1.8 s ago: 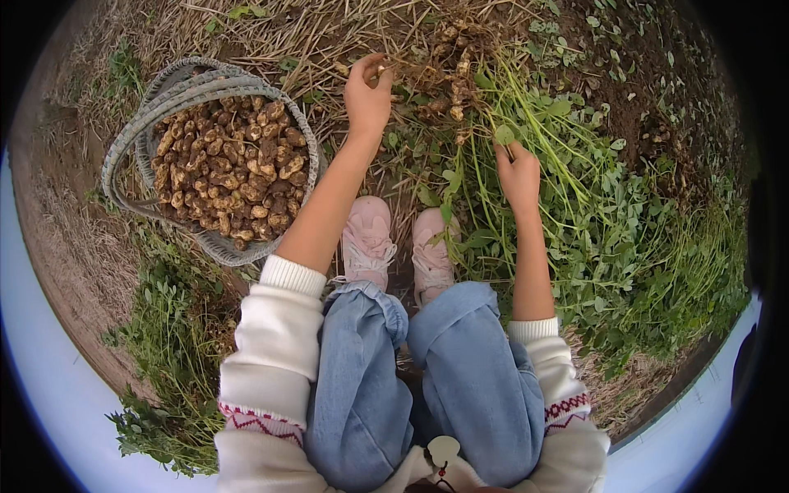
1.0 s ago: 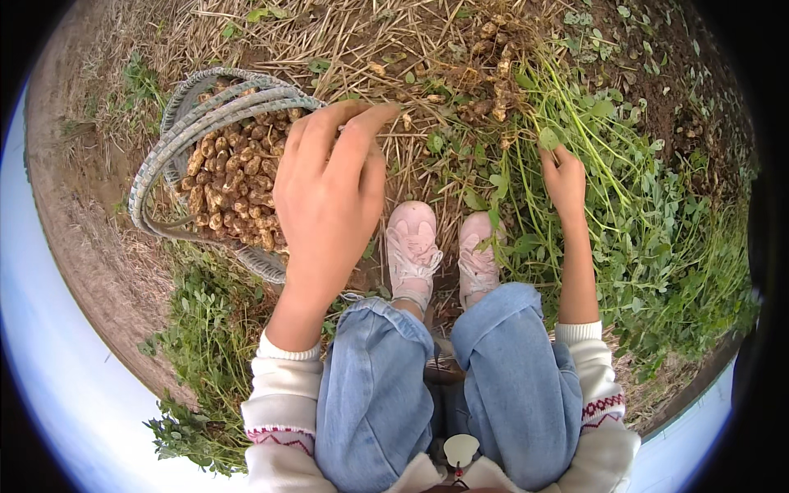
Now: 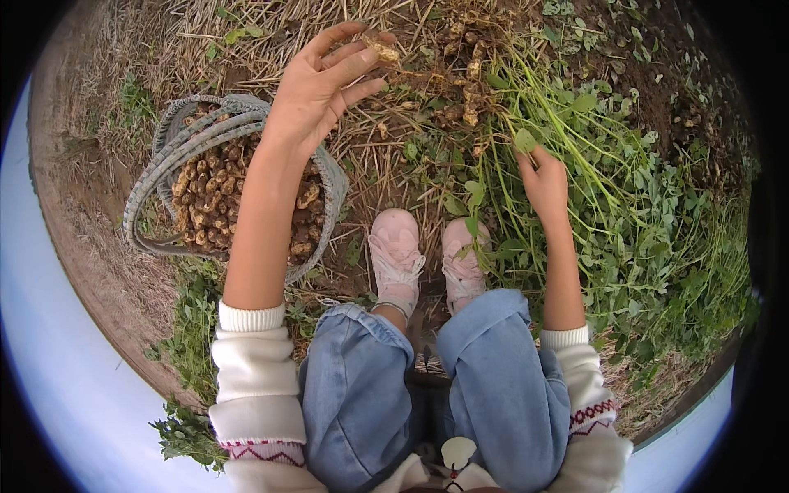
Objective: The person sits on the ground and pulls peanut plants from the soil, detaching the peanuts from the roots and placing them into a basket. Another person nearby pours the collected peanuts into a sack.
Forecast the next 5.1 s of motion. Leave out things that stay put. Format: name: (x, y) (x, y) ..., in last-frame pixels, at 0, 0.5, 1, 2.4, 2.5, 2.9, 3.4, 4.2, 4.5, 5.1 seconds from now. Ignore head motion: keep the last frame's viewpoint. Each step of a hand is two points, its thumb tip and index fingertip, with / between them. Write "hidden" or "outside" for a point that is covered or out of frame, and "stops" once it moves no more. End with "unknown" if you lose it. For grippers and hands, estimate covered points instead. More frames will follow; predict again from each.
uprooted peanut plant: (513, 110) (510, 106) (510, 106) (509, 111) (508, 112) (509, 113) (527, 110) (605, 96) (598, 97) (567, 93)
peanut pod: (385, 53) (338, 98) hidden hidden hidden hidden hidden hidden hidden hidden
peanut pod: hidden hidden hidden (401, 164) (387, 159) (189, 267) hidden hidden hidden hidden
left hand: (371, 55)/(367, 27) (320, 106)/(310, 57) (397, 200)/(402, 148) (374, 171)/(401, 140) (371, 170)/(393, 142) (202, 260)/(177, 240) (430, 165)/(433, 140) (443, 137)/(456, 124) (420, 113)/(424, 97) (415, 96)/(419, 77)
right hand: (516, 153)/(518, 145) (515, 151)/(517, 143) (518, 152)/(520, 142) (516, 153)/(517, 143) (515, 153)/(516, 142) (516, 154)/(517, 144) (536, 148)/(537, 142) (629, 122)/(616, 124) (620, 123)/(612, 118) (581, 130)/(582, 123)

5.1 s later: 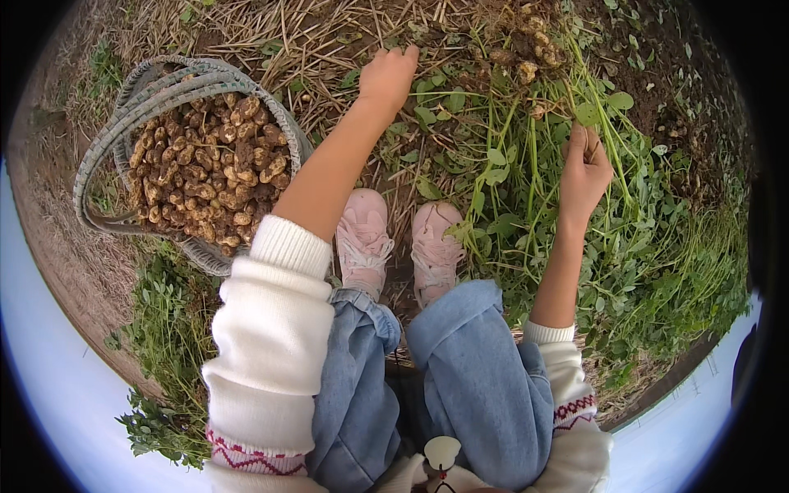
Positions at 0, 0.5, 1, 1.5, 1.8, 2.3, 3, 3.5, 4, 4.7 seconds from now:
uprooted peanut plant: (566, 89) (550, 96) (578, 94) (595, 137) (600, 150) (524, 95) (495, 92) (479, 89) (508, 117) (495, 92)
muddy peanut pods: hidden (418, 101) (117, 194) hidden hidden hidden hidden hidden hidden hidden
peanut pod: hidden hidden hidden hidden hidden hidden (427, 117) (187, 152) hidden hidden
peanut pod: hidden hidden hidden hidden hidden hidden hidden hidden (398, 118) (274, 212)
left hand: (404, 73)/(411, 54) (398, 99)/(422, 68) (134, 215)/(105, 179) (458, 86)/(472, 64) (448, 110)/(445, 94) (426, 132)/(419, 134) (405, 137)/(405, 119) (184, 177)/(184, 138) (418, 129)/(412, 103) (284, 206)/(289, 176)
right hand: (576, 127)/(576, 120) (557, 133)/(562, 124) (592, 138)/(594, 128) (614, 188)/(617, 173) (617, 191)/(618, 177) (541, 122)/(541, 119) (504, 98)/(507, 99) (491, 105)/(490, 96) (532, 164)/(529, 147) (511, 120)/(512, 115)

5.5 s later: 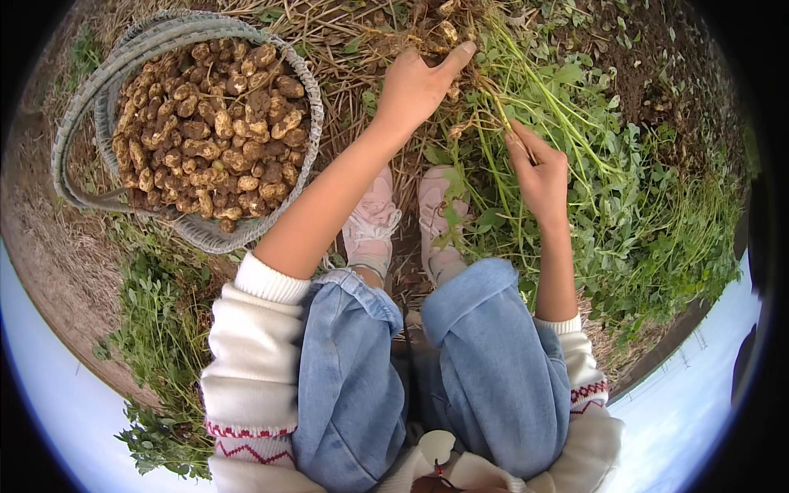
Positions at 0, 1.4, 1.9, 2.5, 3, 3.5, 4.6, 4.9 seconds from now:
uprooted peanut plant: (493, 89) (483, 73) (489, 83) (481, 87) (475, 73) (456, 49) stops
peanut pod: (438, 47) (274, 79) hidden hidden hidden hidden hidden hidden
peanut pod: hidden (460, 72) (460, 72) (443, 88) (462, 159) (524, 253) (593, 242) (587, 236)
left hand: (477, 61)/(448, 62) (272, 106)/(265, 71) (426, 102)/(416, 84) (454, 98)/(444, 75) (463, 161)/(463, 139) (519, 240)/(510, 197) (599, 236)/(598, 212) (596, 231)/(591, 201)
right hand: (509, 140)/(511, 123) (504, 92)/(501, 88) (507, 113)/(503, 103) (502, 119)/(498, 108) (500, 106)/(499, 99) (558, 154)/(563, 132) (643, 278)/(644, 266) (658, 275)/(664, 257)

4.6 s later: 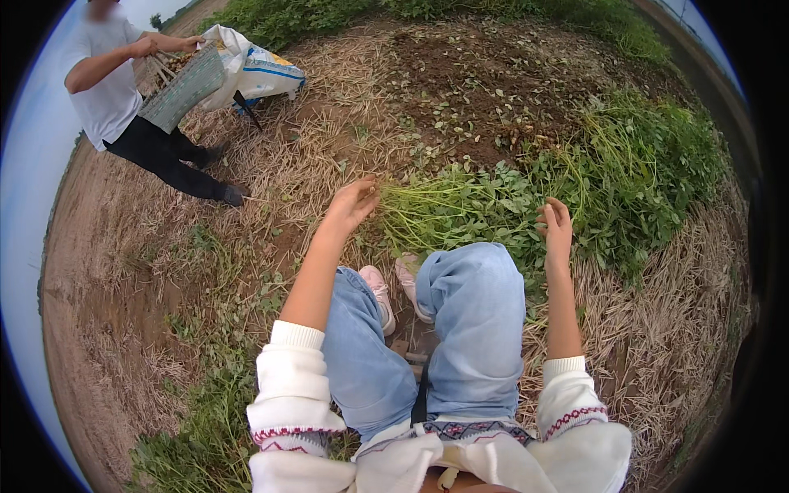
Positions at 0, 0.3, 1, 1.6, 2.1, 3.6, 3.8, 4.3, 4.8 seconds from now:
peanut pod: (371, 190) (363, 190) (357, 181) (364, 187) (353, 188) stops
left hand: (367, 182)/(372, 178) (361, 181)/(364, 177) (358, 180)/(358, 177) (365, 186)/(368, 186) (356, 186)/(358, 184) stops
right hand: (547, 205)/(544, 199) (473, 160)/(478, 150) (492, 180)/(497, 176) (487, 182)/(491, 179) (478, 185)/(482, 181) (483, 184)/(489, 180) (482, 185)/(487, 181) stops

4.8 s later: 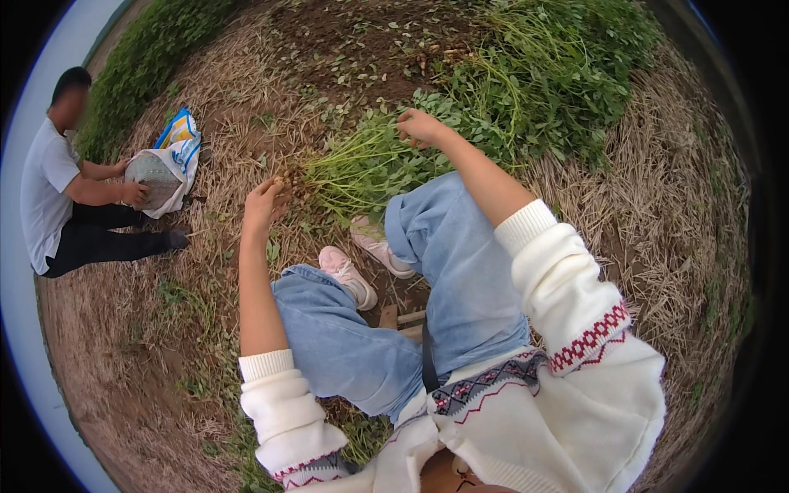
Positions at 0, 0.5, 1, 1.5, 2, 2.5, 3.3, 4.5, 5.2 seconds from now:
woven gray basket: (150, 180) (150, 180) (150, 180) (150, 180) (150, 180) (150, 180) (150, 180) (222, 289) (232, 272)
peanut pod: (279, 181) (278, 182) (279, 182) (279, 182) (278, 183) (279, 183) (282, 184) hidden (267, 297)
left hand: (278, 182)/(278, 177) (279, 183)/(278, 177) (278, 183)/(278, 178) (278, 183)/(278, 177) (279, 183)/(277, 178) (279, 184)/(276, 178) (280, 184)/(280, 179) (275, 302)/(274, 289) (287, 269)/(280, 269)
right hand: (397, 126)/(401, 121) (397, 127)/(400, 120) (396, 126)/(400, 120) (397, 126)/(400, 121) (397, 126)/(401, 119) (397, 125)/(401, 119) (397, 125)/(401, 118) (321, 182)/(322, 179) (320, 188)/(318, 181)

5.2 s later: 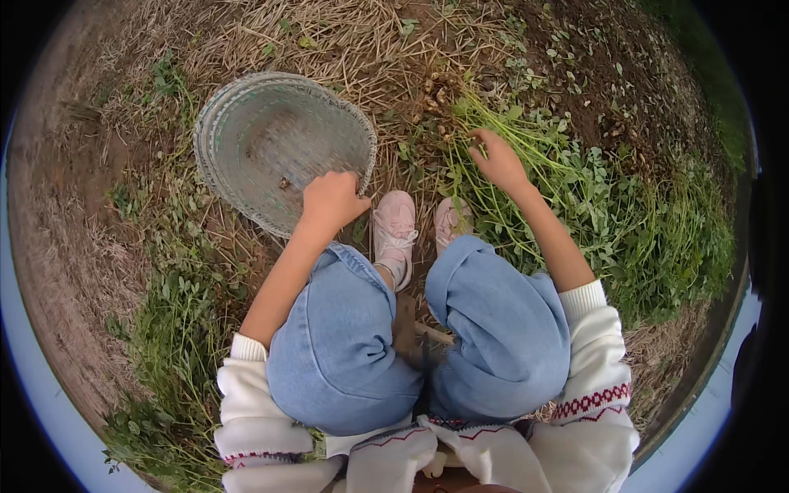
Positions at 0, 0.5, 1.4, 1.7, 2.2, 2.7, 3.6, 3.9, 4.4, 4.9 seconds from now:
woven gray basket: (285, 150) (302, 146) stops
uprooted peanut plant: (471, 120) (471, 120) (470, 123) (473, 125) (477, 123) (467, 124) (456, 127) (476, 121) stops
muddy peanut pods: hidden hidden (431, 162) (431, 161) (433, 160) (417, 169) (430, 190) (334, 155) (341, 164) (341, 164)
left hand: (360, 201)/(348, 190) (428, 163)/(427, 158) (443, 158)/(437, 140) (429, 160)/(423, 140) (436, 163)/(433, 151) (431, 161)/(429, 159) (452, 189)/(443, 183) (361, 139)/(347, 142) (314, 153)/(299, 136) (361, 138)/(362, 126)
right hand: (473, 150)/(473, 137) (442, 148)/(443, 144) (460, 155)/(452, 149) (470, 153)/(465, 148) (480, 151)/(473, 144) (455, 158)/(452, 146) (435, 157)/(436, 154) (452, 152)/(457, 149) (460, 156)/(463, 151) (460, 155)/(465, 153)

